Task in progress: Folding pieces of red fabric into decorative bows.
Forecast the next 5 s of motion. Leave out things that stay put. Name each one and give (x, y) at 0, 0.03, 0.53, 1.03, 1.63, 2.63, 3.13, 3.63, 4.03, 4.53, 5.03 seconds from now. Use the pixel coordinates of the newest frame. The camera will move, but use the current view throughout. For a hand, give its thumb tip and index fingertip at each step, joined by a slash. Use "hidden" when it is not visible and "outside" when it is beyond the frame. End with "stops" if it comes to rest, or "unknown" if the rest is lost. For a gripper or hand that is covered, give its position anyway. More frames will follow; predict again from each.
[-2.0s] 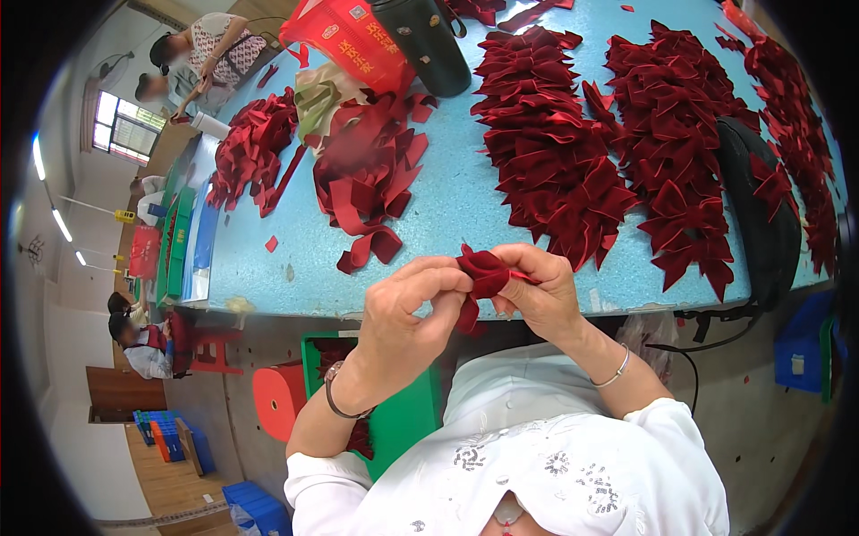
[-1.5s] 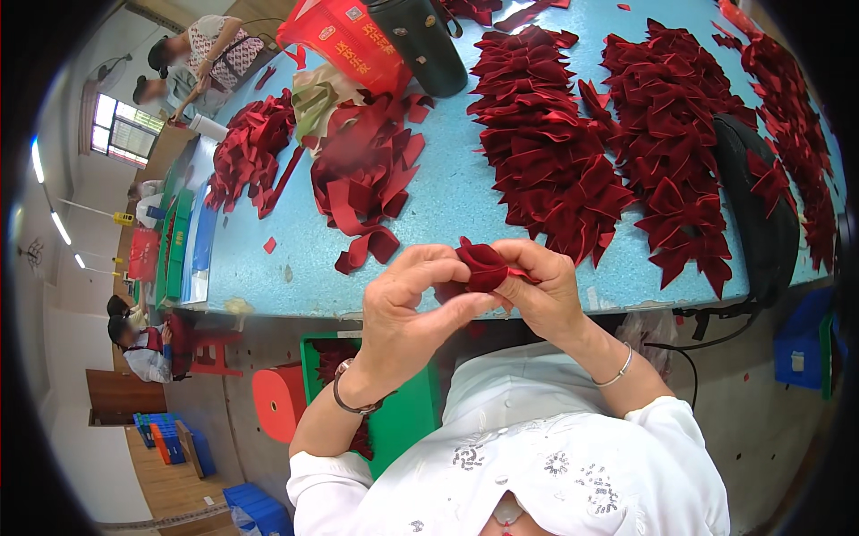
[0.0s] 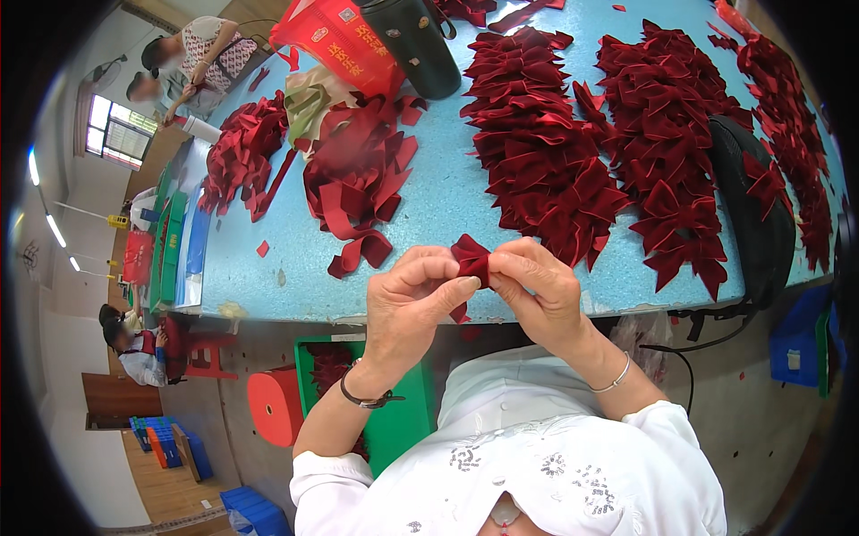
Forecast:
dark red velvet ribbon bow: (472, 264) (474, 264) (476, 269) (478, 275) (474, 280) (475, 288) (479, 294) (479, 314) (482, 299) (469, 300) (476, 296)
left hand: (469, 283)/(466, 272) (469, 284)/(466, 272) (458, 289)/(457, 265) (462, 295)/(449, 257) (456, 285)/(451, 267) (452, 298)/(437, 242) (462, 304)/(448, 263) (481, 296)/(483, 277) (468, 300)/(461, 282) (470, 314)/(469, 286) (459, 306)/(473, 287)
right hand: (490, 277)/(491, 262) (491, 277)/(491, 262) (489, 281)/(485, 265) (494, 283)/(487, 265) (487, 299)/(482, 281) (489, 301)/(490, 281) (495, 302)/(493, 289) (498, 317)/(496, 313) (500, 307)/(494, 298) (491, 308)/(489, 291) (488, 309)/(491, 301)

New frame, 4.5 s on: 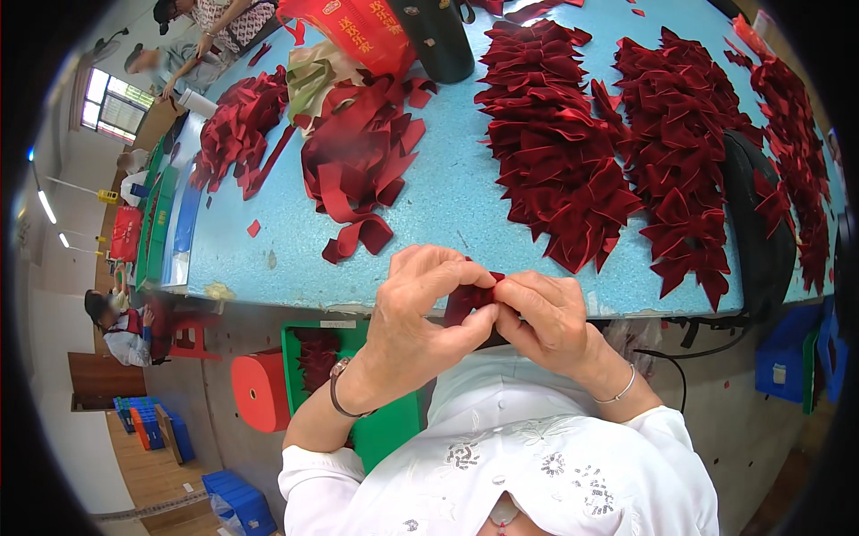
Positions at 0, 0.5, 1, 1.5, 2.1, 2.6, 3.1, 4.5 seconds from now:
left hand: (478, 310)/(480, 281) (465, 301)/(483, 282) (459, 304)/(471, 281) (465, 308)/(480, 287) (457, 308)/(465, 287) (467, 317)/(477, 286) (468, 311)/(471, 278) (477, 307)/(463, 266)
right hand: (498, 304)/(500, 287) (495, 305)/(500, 298) (494, 308)/(494, 294) (496, 309)/(495, 303) (494, 311)/(490, 313) (500, 315)/(496, 309) (498, 310)/(493, 299) (509, 309)/(505, 296)

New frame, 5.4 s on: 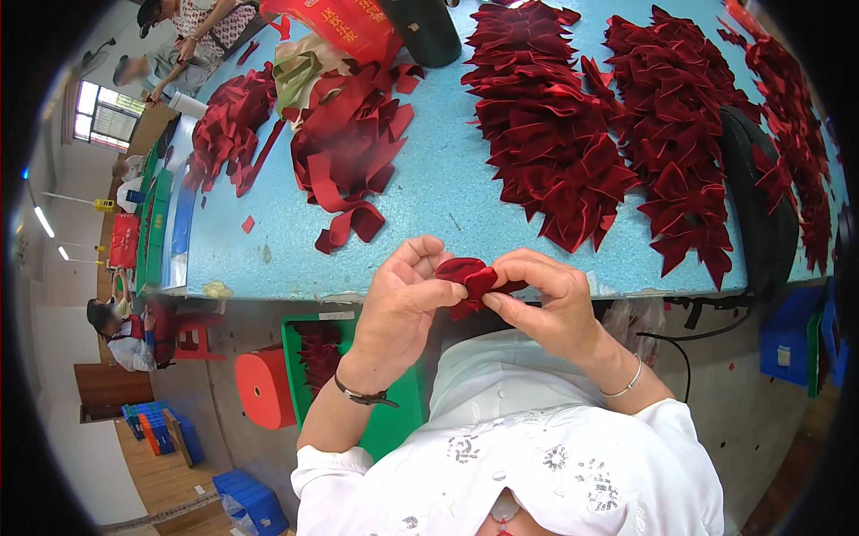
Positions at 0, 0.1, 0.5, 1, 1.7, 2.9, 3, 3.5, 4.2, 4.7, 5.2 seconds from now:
dark red velvet ribbon bow: (475, 281) (478, 282) (478, 281) (486, 288) (488, 286) (489, 292) (492, 295) (495, 301) (496, 293) (498, 307) (501, 303)
left hand: (460, 288)/(443, 244) (463, 292)/(449, 246) (466, 290)/(445, 243) (476, 298)/(456, 248) (491, 308)/(485, 284) (480, 310)/(476, 296) (483, 317)/(482, 304) (483, 322)/(485, 308) (481, 309)/(480, 292) (480, 316)/(482, 306) (490, 320)/(491, 291)
right hand: (494, 297)/(491, 280) (496, 298)/(494, 281) (496, 298)/(500, 276) (511, 296)/(509, 286) (509, 295)/(510, 287) (504, 309)/(501, 295) (509, 315)/(506, 301) (508, 317)/(508, 306) (506, 312)/(500, 301) (514, 309)/(507, 300) (518, 294)/(505, 288)

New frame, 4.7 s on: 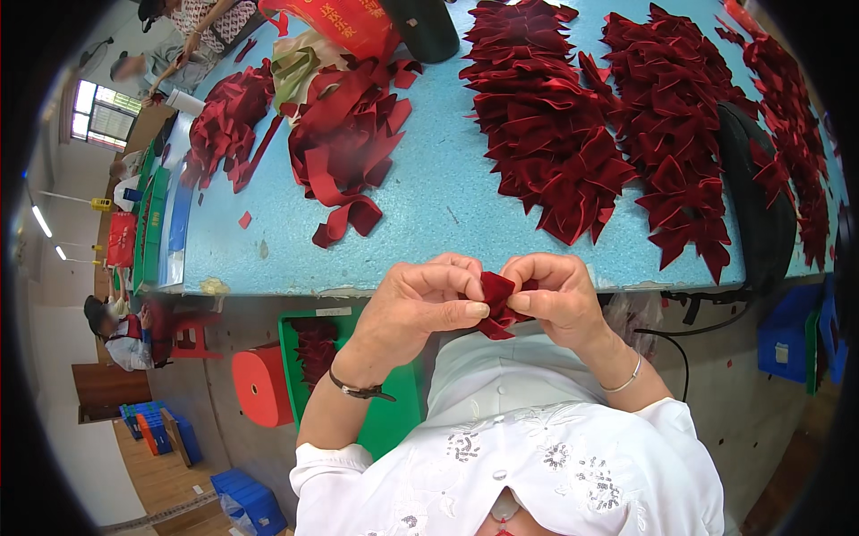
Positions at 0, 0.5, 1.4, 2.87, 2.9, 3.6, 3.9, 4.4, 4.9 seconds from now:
dark red velvet ribbon bow: (497, 299) (499, 295) (487, 287) (503, 282) (503, 283) (501, 284) (491, 281) (495, 284) (521, 262)
left hand: (478, 308)/(480, 298) (489, 312)/(489, 283) (473, 283)/(476, 281) (487, 292)/(493, 270) (488, 295)/(495, 272) (477, 282)/(489, 278) (472, 276)/(482, 274) (481, 285)/(490, 288) (482, 274)/(485, 219)
right hand: (513, 302)/(505, 292) (516, 286)/(503, 281) (499, 291)/(499, 281) (507, 290)/(503, 273) (507, 290)/(502, 274) (516, 281)/(506, 270) (511, 284)/(505, 273) (503, 276)/(503, 270) (536, 244)/(523, 233)

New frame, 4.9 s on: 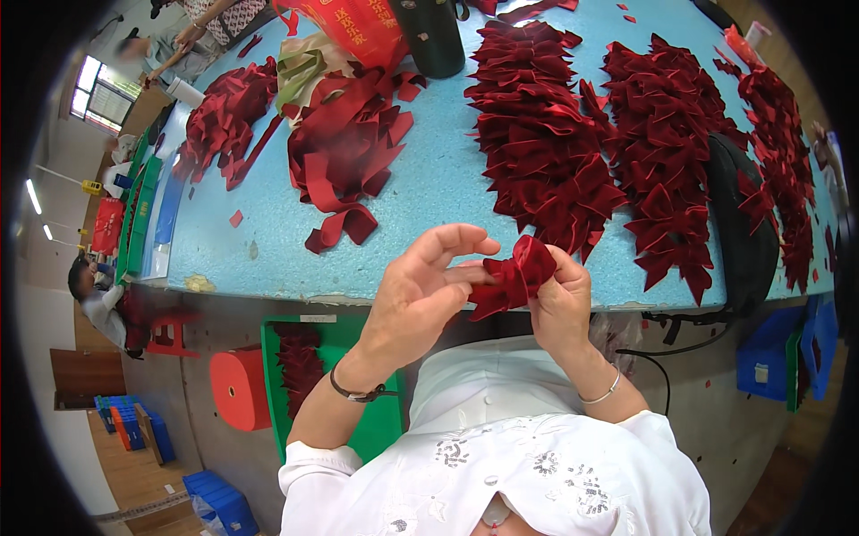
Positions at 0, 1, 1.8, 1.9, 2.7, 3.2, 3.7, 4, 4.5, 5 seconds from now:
dark red velvet ribbon bow: (514, 277) (529, 278) (516, 289) (515, 291) (528, 281) (526, 288) (519, 287) (512, 289) (502, 306) (510, 302)
left hand: (477, 288)/(482, 235) (495, 298)/(494, 279) (470, 295)/(463, 274) (466, 293)/(454, 266) (504, 311)/(500, 282) (505, 310)/(507, 291) (487, 304)/(494, 287) (488, 307)/(469, 293) (476, 295)/(455, 275) (466, 286)/(484, 266)
right hand: (528, 261)/(516, 250) (539, 261)/(527, 256) (527, 273)/(511, 263) (532, 278)/(512, 267) (541, 280)/(521, 265) (539, 279)/(521, 277) (530, 278)/(516, 275) (526, 280)/(509, 280) (519, 292)/(508, 286) (514, 298)/(517, 279)

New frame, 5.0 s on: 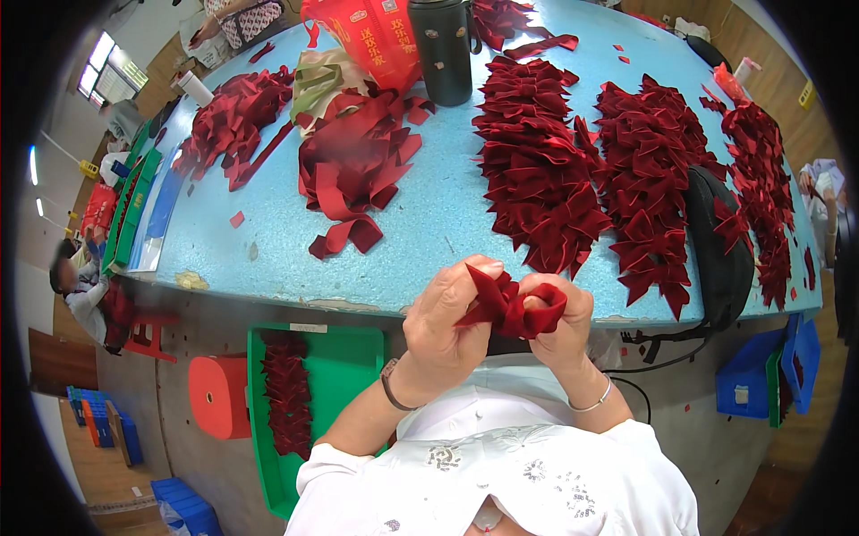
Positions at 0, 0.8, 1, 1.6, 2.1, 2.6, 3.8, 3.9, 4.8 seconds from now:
dark red velvet ribbon bow: (511, 306) (509, 326) (510, 318) (549, 324) (556, 295) (537, 278) (496, 282) (493, 283) (507, 287)
left hand: (472, 290)/(492, 270) (498, 323)/(497, 287) (495, 304)/(496, 277) (540, 304)/(553, 292) (556, 277)/(562, 272) (511, 250)/(511, 246) (466, 260)/(465, 254) (465, 263)/(464, 260) (483, 267)/(479, 266)
right hand: (513, 304)/(516, 287) (516, 322)/(524, 307) (518, 316)/(527, 304) (556, 336)/(559, 311) (569, 312)/(568, 292) (548, 280)/(551, 257) (514, 262)/(510, 262) (514, 263)/(511, 262) (525, 272)/(527, 261)

